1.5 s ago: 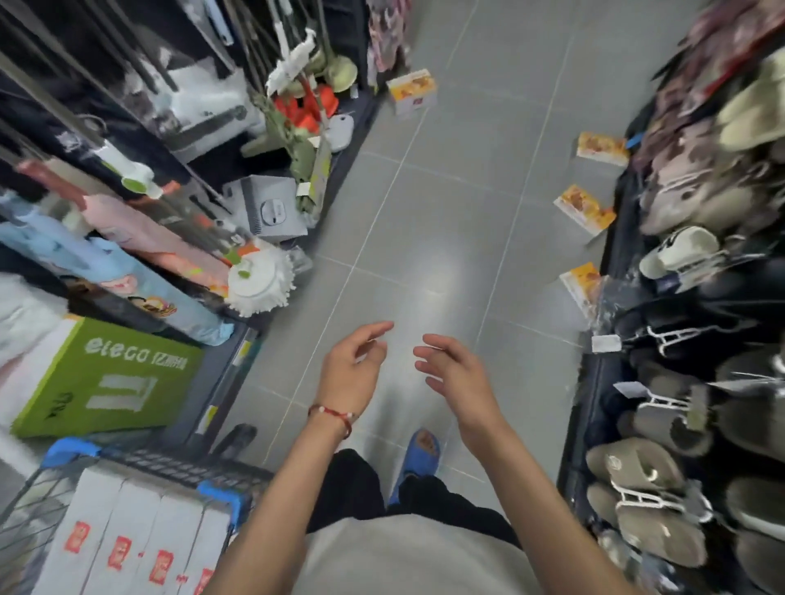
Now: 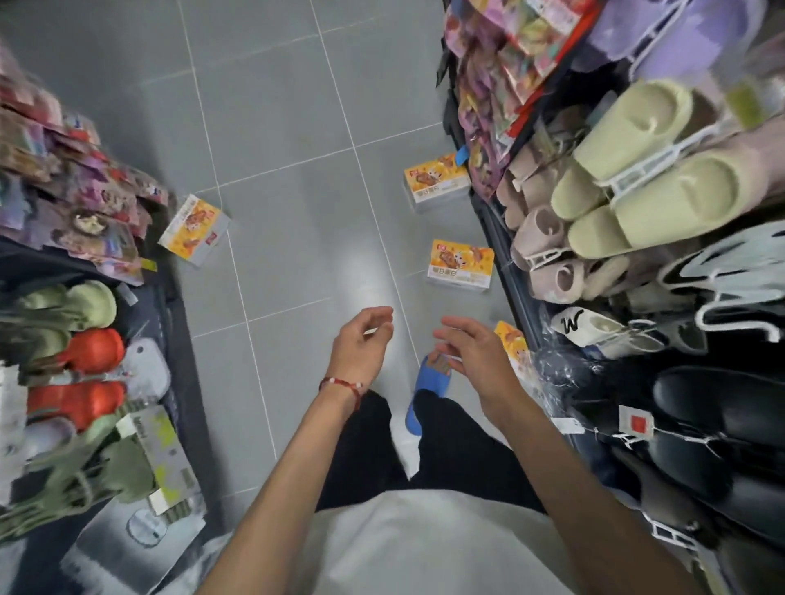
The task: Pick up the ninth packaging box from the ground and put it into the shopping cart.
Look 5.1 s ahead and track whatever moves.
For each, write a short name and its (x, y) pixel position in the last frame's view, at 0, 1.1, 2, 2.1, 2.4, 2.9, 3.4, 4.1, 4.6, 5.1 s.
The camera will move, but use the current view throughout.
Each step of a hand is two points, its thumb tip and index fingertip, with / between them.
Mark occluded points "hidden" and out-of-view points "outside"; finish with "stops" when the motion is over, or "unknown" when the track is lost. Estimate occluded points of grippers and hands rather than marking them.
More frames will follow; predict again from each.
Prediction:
yellow and white snack box: (461, 265) (461, 265) (449, 266) (443, 266) (431, 254) (397, 189) (340, 123) (311, 203) (251, 556) outside
left hand: (386, 325)/(394, 311) (419, 258)/(423, 262) (437, 266)/(424, 266) (430, 264)/(417, 265) (415, 248)/(400, 253) (366, 178)/(349, 191) (278, 90)/(278, 136) (244, 236)/(213, 235) outside outside
right hand: (441, 332)/(439, 320) (459, 280)/(463, 280) (473, 274)/(477, 280) (467, 273)/(472, 280) (454, 262)/(463, 272) (419, 195)/(450, 184) (384, 102)/(410, 122) (347, 173)/(357, 131) (263, 492)/(248, 430) outside

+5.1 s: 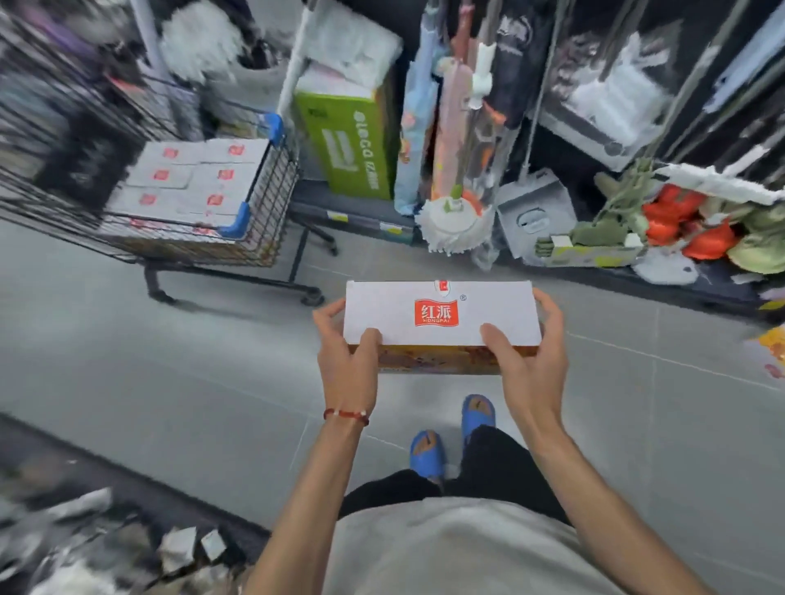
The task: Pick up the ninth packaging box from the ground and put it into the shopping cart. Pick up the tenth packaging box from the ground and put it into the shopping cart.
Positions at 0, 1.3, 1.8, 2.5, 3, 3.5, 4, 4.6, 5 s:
yellow and white snack box: (442, 325) (7, 175) outside (46, 147) (44, 164) (40, 159) (34, 163) outside hidden
left hand: (374, 332)/(352, 309) (13, 218)/outside outside (59, 176)/(51, 160) (56, 194)/(55, 182) (57, 189)/(51, 177) (48, 178)/(48, 164) (94, 265)/(118, 254) (210, 343)/(227, 346)
right hand: (489, 329)/(526, 295) (93, 178)/(105, 142) (72, 122)/(87, 97) (81, 170)/(130, 157) (85, 189)/(113, 170) (83, 188)/(126, 173) (73, 191)/(89, 181) (81, 297)/(97, 290) (193, 403)/(199, 397)

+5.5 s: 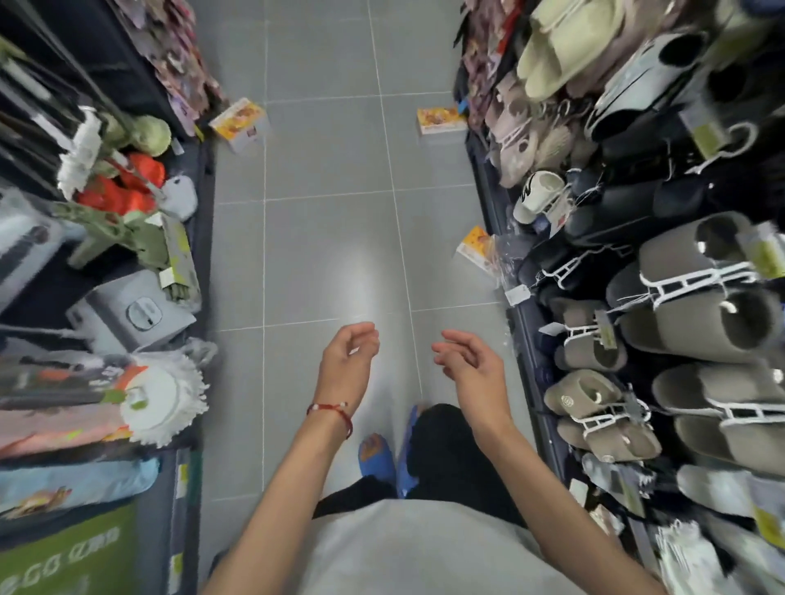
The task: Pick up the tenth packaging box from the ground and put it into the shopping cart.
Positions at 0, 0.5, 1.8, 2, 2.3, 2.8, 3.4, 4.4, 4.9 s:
yellow and white snack box: (481, 249) (481, 249) (481, 249) (481, 249) (481, 249) (480, 256) (480, 261) (464, 268) (445, 260)
left hand: (375, 344)/(377, 328) (408, 169)/(413, 162) (449, 213)/(457, 214) (443, 245)/(449, 244) (449, 260)/(447, 258) (466, 253)/(466, 247) (458, 247)/(466, 242) (465, 242)/(460, 247) (449, 233)/(447, 230)
right hand: (446, 355)/(441, 336) (444, 178)/(441, 165) (451, 243)/(455, 240) (442, 265)/(445, 261) (451, 275)/(454, 275) (470, 282)/(476, 287) (485, 278)/(492, 285) (479, 277)/(473, 281) (463, 277)/(459, 282)

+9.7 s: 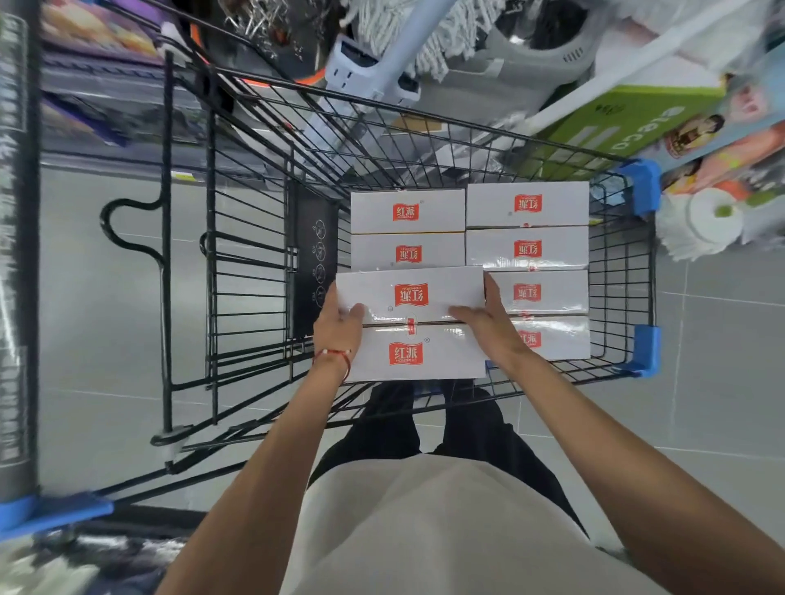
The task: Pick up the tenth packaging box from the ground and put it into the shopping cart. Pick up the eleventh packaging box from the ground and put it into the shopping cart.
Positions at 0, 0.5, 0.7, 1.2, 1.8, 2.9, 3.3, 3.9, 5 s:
left hand: (358, 306)/(345, 282) (417, 309)/(390, 279) (513, 333)/(508, 310) outside outside outside outside outside outside
right hand: (451, 307)/(470, 272) (539, 340)/(537, 324) (625, 380)/(621, 359) outside outside outside outside outside outside

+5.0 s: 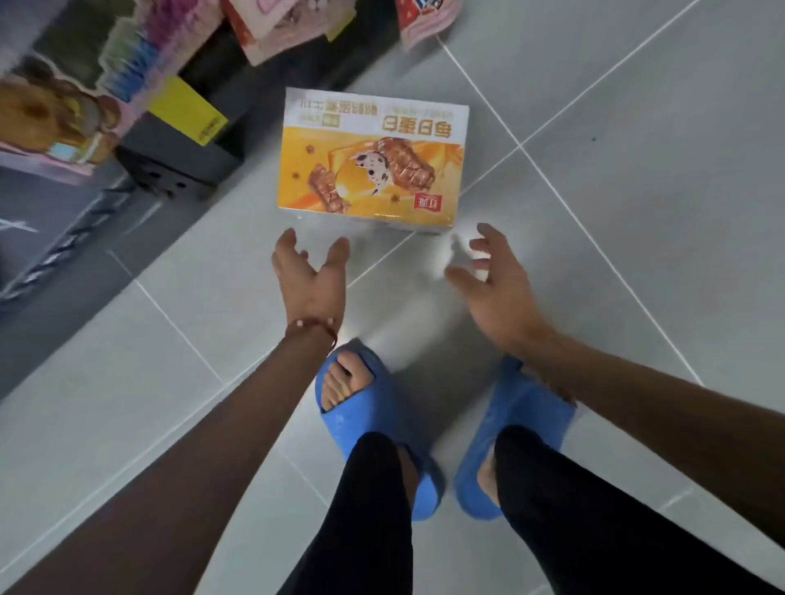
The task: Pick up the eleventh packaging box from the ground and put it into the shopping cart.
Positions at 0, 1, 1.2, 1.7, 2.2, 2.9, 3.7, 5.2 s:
yellow and white snack box: (372, 159) (376, 265) (375, 255) (382, 300) hidden hidden hidden hidden
left hand: (344, 240)/(298, 232) (329, 251)/(283, 264) (339, 253)/(287, 240) (322, 321)/(253, 270) unknown
right hand: (446, 269)/(471, 231) (421, 245)/(443, 221) (422, 251)/(458, 199) (438, 370)/(513, 218) unknown

